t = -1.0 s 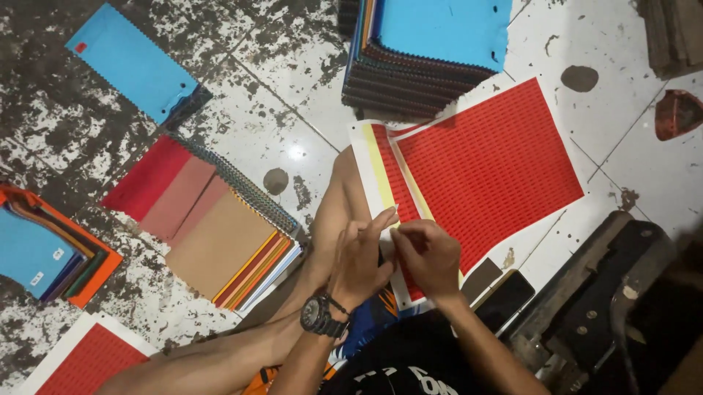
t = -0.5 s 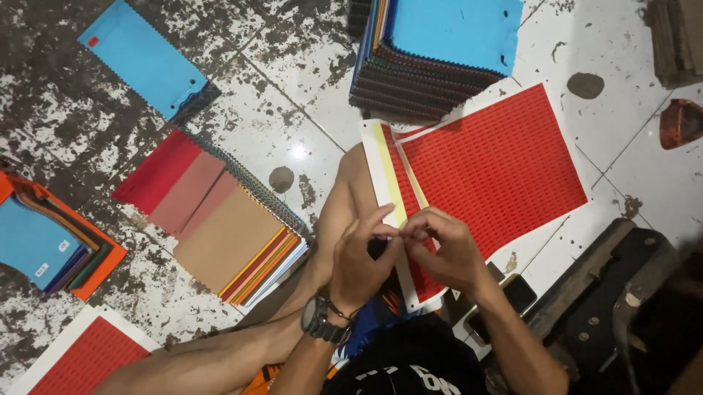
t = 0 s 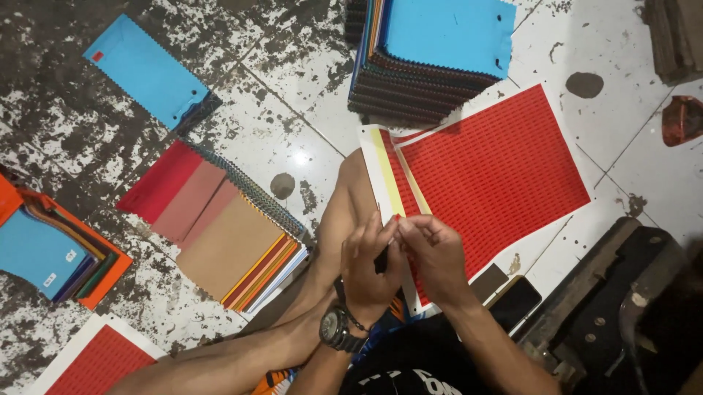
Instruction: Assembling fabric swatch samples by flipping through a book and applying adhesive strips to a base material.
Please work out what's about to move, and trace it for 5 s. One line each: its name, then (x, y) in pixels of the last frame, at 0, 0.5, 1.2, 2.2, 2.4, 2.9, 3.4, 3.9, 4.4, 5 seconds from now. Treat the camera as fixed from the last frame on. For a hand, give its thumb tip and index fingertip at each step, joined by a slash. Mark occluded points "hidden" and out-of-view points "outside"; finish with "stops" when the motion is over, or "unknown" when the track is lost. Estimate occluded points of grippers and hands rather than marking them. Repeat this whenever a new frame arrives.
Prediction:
small red sticker: (397, 218) hidden hidden hidden hidden hidden hidden hidden (342, 200) (362, 189)
small red sticker: hidden hidden hidden hidden (387, 211) (377, 213) (368, 215) (359, 218) (351, 214) hidden
small red sticker: hidden hidden hidden hidden hidden hidden hidden hidden (384, 217) (399, 220)
small red sticker: hidden hidden hidden hidden hidden hidden hidden (413, 252) (396, 238) hidden
left hand: (395, 240)/(393, 222) (401, 234)/(369, 200) (399, 257)/(403, 213) (409, 255)/(391, 207) (400, 253)/(373, 204) (408, 245)/(385, 208) (412, 268)/(392, 222) (404, 261)/(378, 228) (396, 247)/(348, 212) (404, 242)/(372, 202)
right hand: (402, 224)/(397, 223) (417, 233)/(418, 225) (399, 243)/(409, 235) (410, 237)/(413, 227) (421, 240)/(408, 232) (426, 243)/(426, 230) (401, 251)/(414, 244) (416, 262)/(417, 249) (402, 248)/(399, 237) (426, 238)/(422, 222)

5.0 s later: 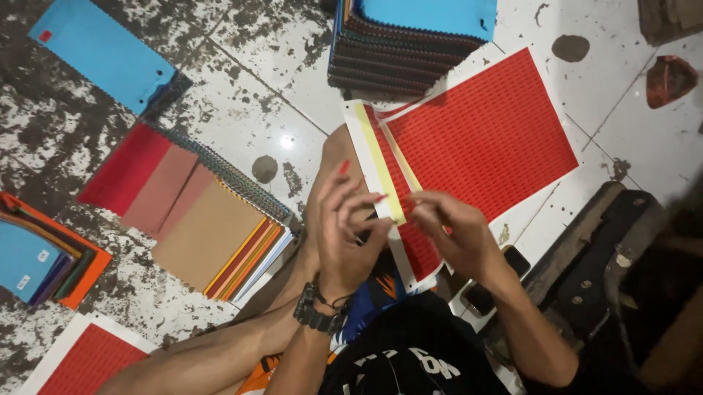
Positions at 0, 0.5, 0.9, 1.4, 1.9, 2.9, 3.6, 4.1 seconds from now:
red sticker sheet: (467, 155) (467, 154) (470, 152) (470, 153) (471, 155) (377, 225) stops
small red sticker: (384, 196) hidden hidden hidden hidden outside (8, 229) (5, 222)
left hand: (391, 219)/(356, 179) (399, 247)/(383, 194) (398, 245)/(374, 195) (394, 248)/(372, 197) (396, 244)/(374, 196) (5, 296)/outside (65, 249)/(8, 235) (63, 238)/(4, 223)
right hand: (414, 214)/(409, 197) (421, 236)/(413, 219) (409, 232)/(411, 218) (395, 232)/(401, 225) (393, 231)/(403, 229) (131, 185)/(113, 180) (115, 204)/(51, 188) (121, 219)/(121, 205)

